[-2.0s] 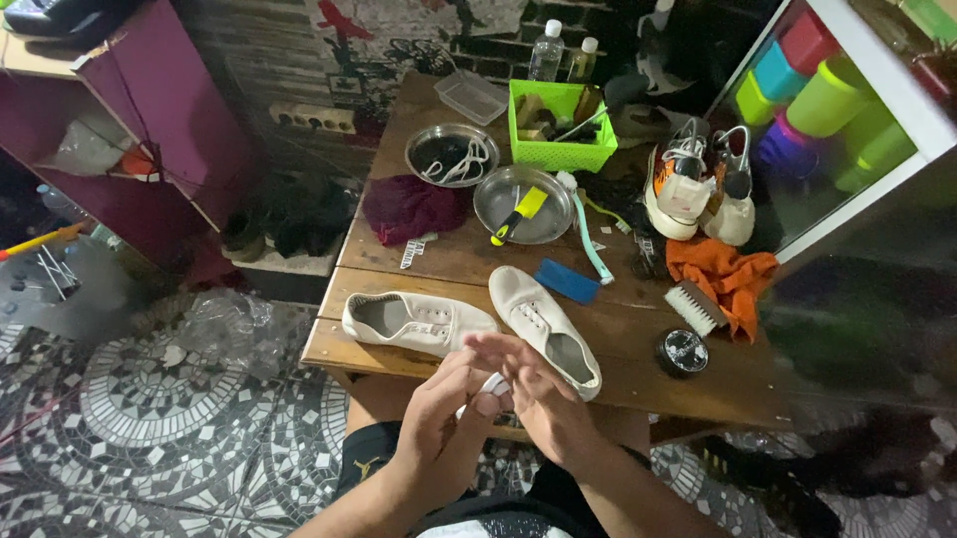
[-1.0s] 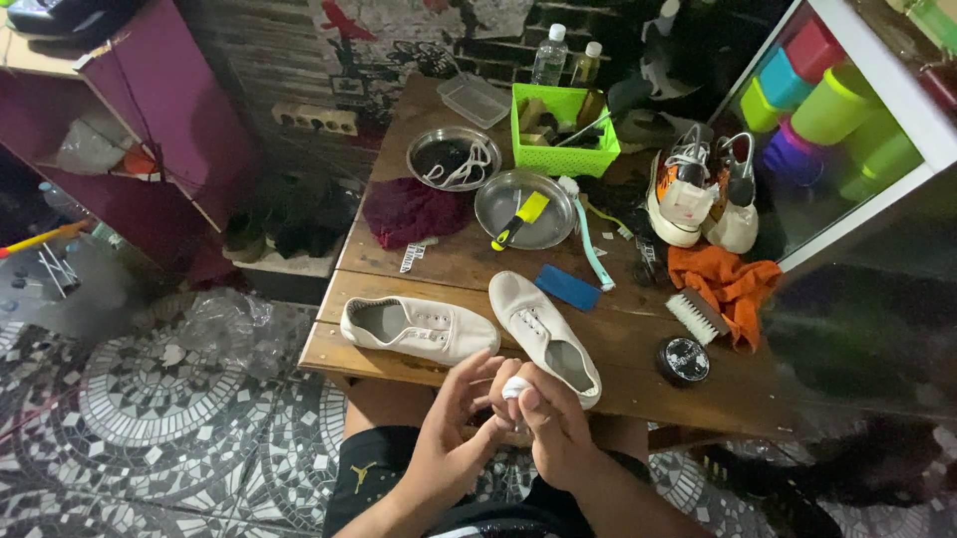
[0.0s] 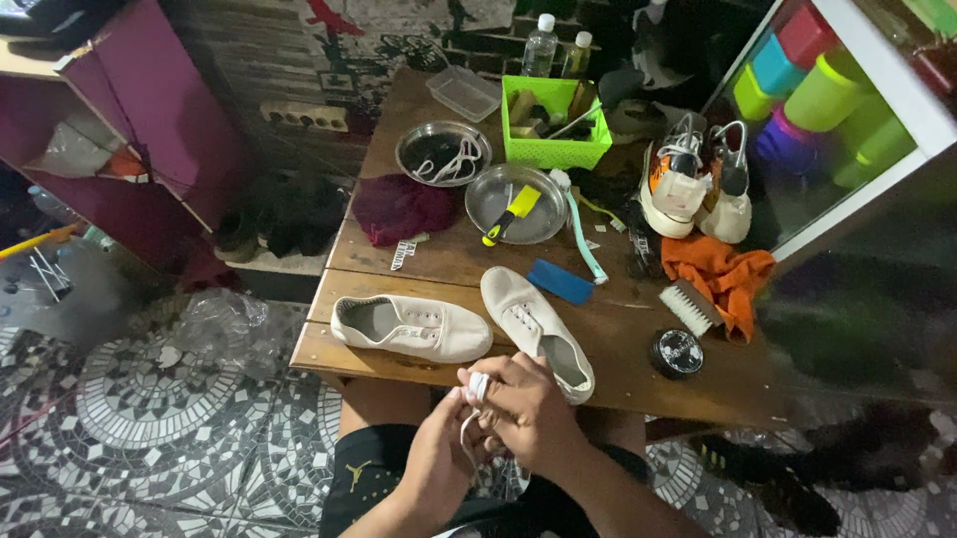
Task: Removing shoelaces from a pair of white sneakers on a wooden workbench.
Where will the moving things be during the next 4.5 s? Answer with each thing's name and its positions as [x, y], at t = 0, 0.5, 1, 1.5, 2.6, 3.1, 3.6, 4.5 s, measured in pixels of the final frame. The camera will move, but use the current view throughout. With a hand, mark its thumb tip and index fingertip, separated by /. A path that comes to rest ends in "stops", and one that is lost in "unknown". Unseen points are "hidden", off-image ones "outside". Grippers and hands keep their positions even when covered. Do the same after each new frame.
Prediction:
white shoelace: [477, 395] [494, 386] [513, 419] [507, 400] [450, 94] hidden hidden hidden
left hand: [466, 390]/[484, 394] [476, 419]/[480, 431] [505, 431]/[511, 423] [498, 411]/[505, 396] [441, 110]/[434, 121] [449, 165]/[440, 170] [451, 160]/[444, 159] [470, 168]/[463, 176]
right hand: [479, 405]/[455, 379] [501, 374]/[488, 367] [502, 399]/[492, 402] [509, 400]/[490, 401] [607, 357]/[598, 346] [596, 359]/[589, 349] stops

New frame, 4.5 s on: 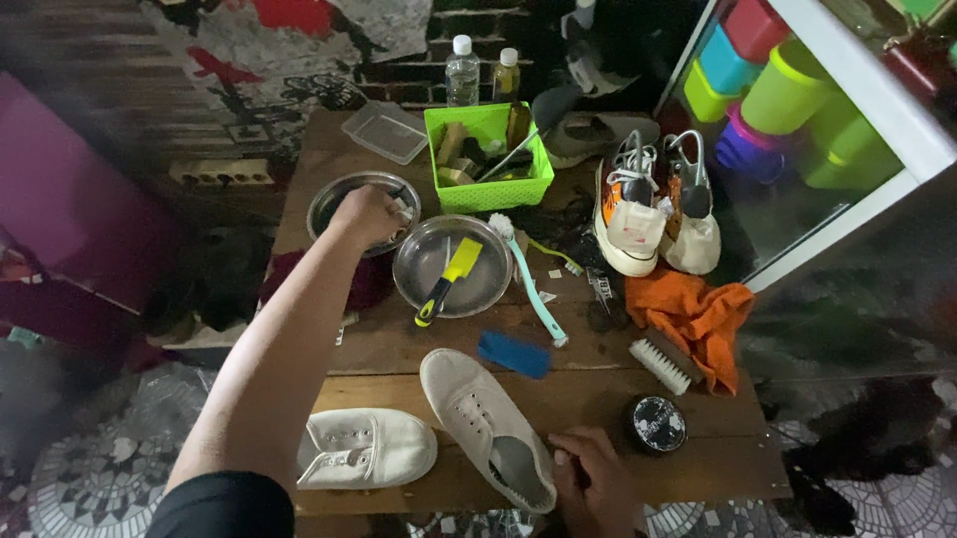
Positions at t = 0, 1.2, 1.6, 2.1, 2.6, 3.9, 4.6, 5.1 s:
left hand: [401, 224]/[394, 233] [393, 215]/[392, 220] [383, 209]/[388, 191] [353, 232]/[366, 234] [371, 237]/[368, 238] [381, 213]/[381, 215] [324, 275]/[310, 264] [327, 297]/[326, 285]
right hand: [561, 452]/[551, 436] [561, 458]/[551, 443] [561, 457]/[551, 445] [561, 455]/[553, 442] [561, 453]/[551, 443] [562, 454]/[558, 434] [568, 455]/[570, 422] [571, 457]/[565, 431]

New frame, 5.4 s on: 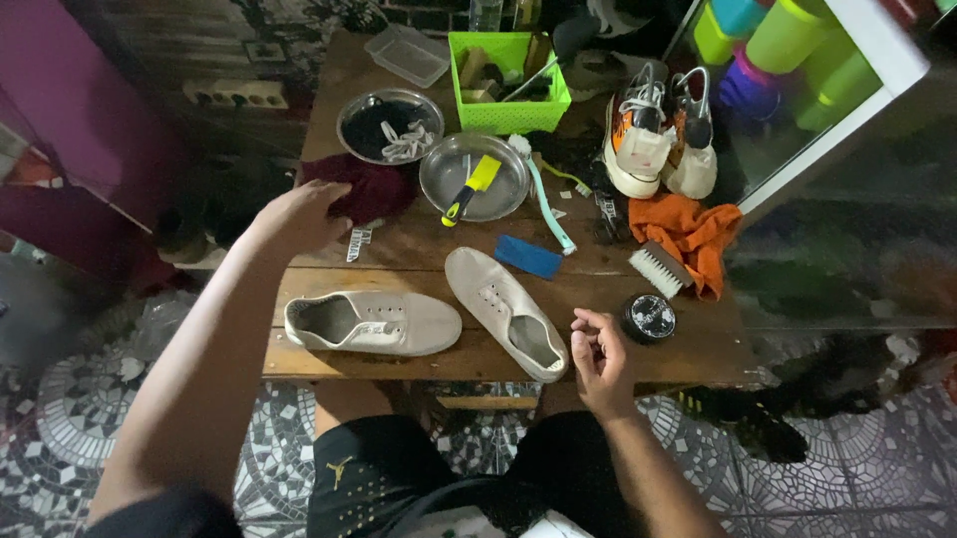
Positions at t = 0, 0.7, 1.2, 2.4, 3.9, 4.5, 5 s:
white canvas sneaker: [372, 323] [343, 313] [298, 281] [250, 281] [318, 95] [337, 88] [326, 106]
white canvas sneaker: [507, 312] [496, 309] [491, 351] [492, 338] [503, 366] [499, 362] [469, 331]
maroon cloth: [363, 188] [363, 188] [363, 188] [363, 188] [363, 188] [363, 188] [339, 232]
left hand: [350, 225]/[352, 196] [316, 356]/[304, 345] [319, 311]/[310, 291] [208, 308]/[237, 285] [308, 77]/[303, 85] [331, 98]/[324, 103] [347, 248]/[329, 241]
right hand: [578, 334]/[573, 314] [511, 384]/[509, 347] [531, 343]/[521, 348] [541, 348]/[523, 345] [552, 387]/[539, 394] [551, 373]/[536, 383] [530, 350]/[514, 361]

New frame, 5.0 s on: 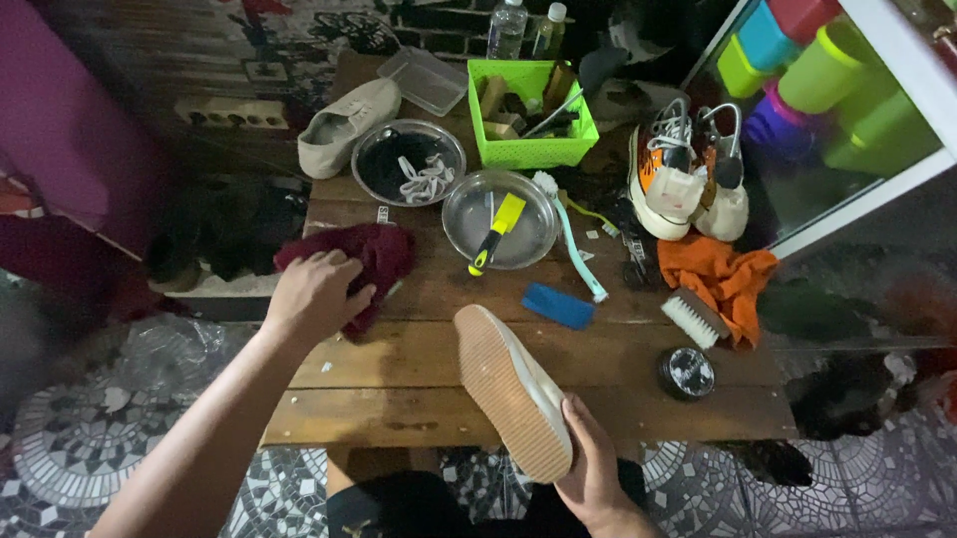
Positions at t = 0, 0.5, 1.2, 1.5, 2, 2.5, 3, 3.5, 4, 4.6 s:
white canvas sneaker: [513, 392] [511, 411] [516, 406] [498, 499] stops
maroon cloth: [359, 266] [266, 291] [87, 410] [142, 438] [160, 434] [162, 461] [115, 378] [87, 485] [77, 453] [74, 448]
left hand: [370, 287]/[351, 279] [171, 261]/[234, 228] outside/[3, 394] [66, 421]/[79, 417] [196, 499]/[157, 480] [52, 477]/[86, 459] outside [115, 368]/[22, 345] outside outside
right hand: [568, 401]/[551, 412] [559, 408]/[545, 409] [571, 366]/[563, 354] [405, 458]/[390, 407] [138, 429]/[163, 428] [261, 432]/[202, 396] [335, 351]/[321, 318] [131, 331]/[133, 336] [142, 324]/[157, 297] [219, 271]/[207, 271]

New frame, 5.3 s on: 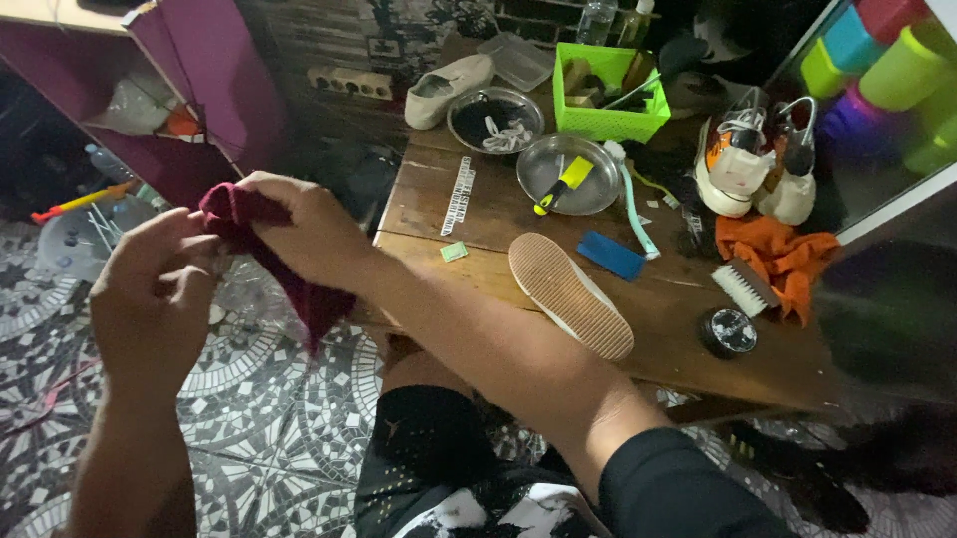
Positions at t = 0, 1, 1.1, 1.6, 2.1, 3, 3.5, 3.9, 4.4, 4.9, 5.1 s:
maroon cloth: [284, 262] [393, 280] [389, 293] [387, 303] [386, 305] [414, 255] [433, 276] stops
orange cloth: [776, 257] [776, 257] [776, 257] [776, 257] [776, 257] [776, 257] [780, 241] [835, 214] [744, 376] [878, 425] [873, 473]
left hand: [218, 267]/[192, 210] [343, 274]/[340, 247] [351, 272]/[347, 260] [335, 288]/[336, 277] [276, 290]/[270, 254] [347, 218]/[337, 214] [343, 298]/[342, 288] [378, 269]/[382, 271] [756, 344]/[768, 291] [785, 371]/[769, 366] [867, 433]/[875, 361]
right hand: [248, 226]/[229, 213] [411, 237]/[395, 228] [408, 243]/[390, 236] [390, 243]/[368, 236] [412, 237]/[388, 242] [459, 237]/[445, 221] [798, 247]/[830, 244] [880, 217]/[893, 209] [771, 367]/[824, 344] outside outside/[946, 397]

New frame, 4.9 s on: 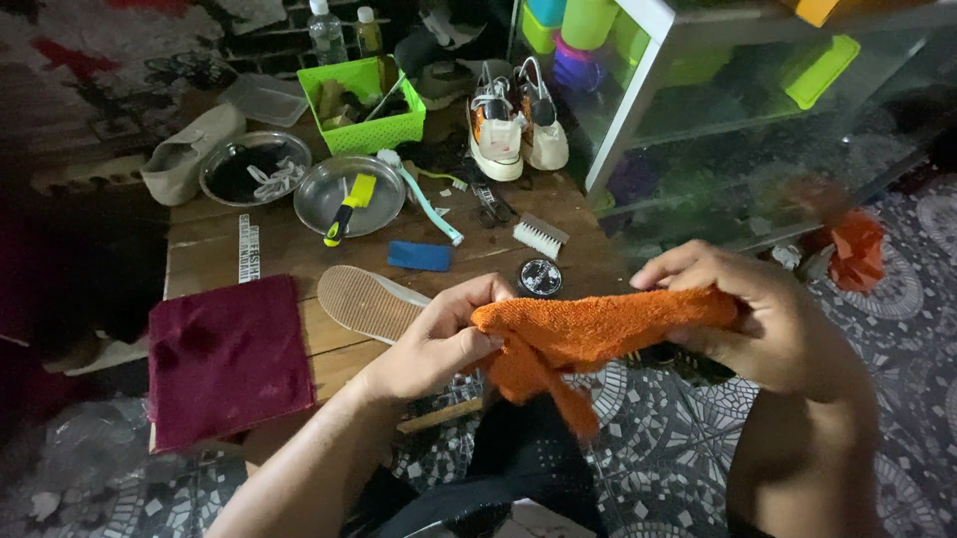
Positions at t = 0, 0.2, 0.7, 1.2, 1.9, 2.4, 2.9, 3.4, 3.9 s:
orange cloth: [586, 338] [604, 375] [637, 351] [593, 411] [566, 448] [525, 432] [545, 449] [480, 354] [490, 410]
left hand: [506, 328]/[507, 324] [577, 351]/[582, 280] [593, 341]/[589, 345] [582, 390]/[571, 349] [532, 418]/[539, 382] [464, 471]/[434, 436] [281, 476]/[314, 474] [272, 274]/[283, 268] [475, 418]/[468, 385]
right hand: [664, 331]/[662, 308] [669, 304]/[647, 281] [703, 365]/[686, 350] [587, 374]/[601, 376] [570, 395]/[586, 400] [632, 385]/[612, 397] [690, 407]/[673, 398] [639, 237]/[638, 253] [508, 392]/[467, 368]

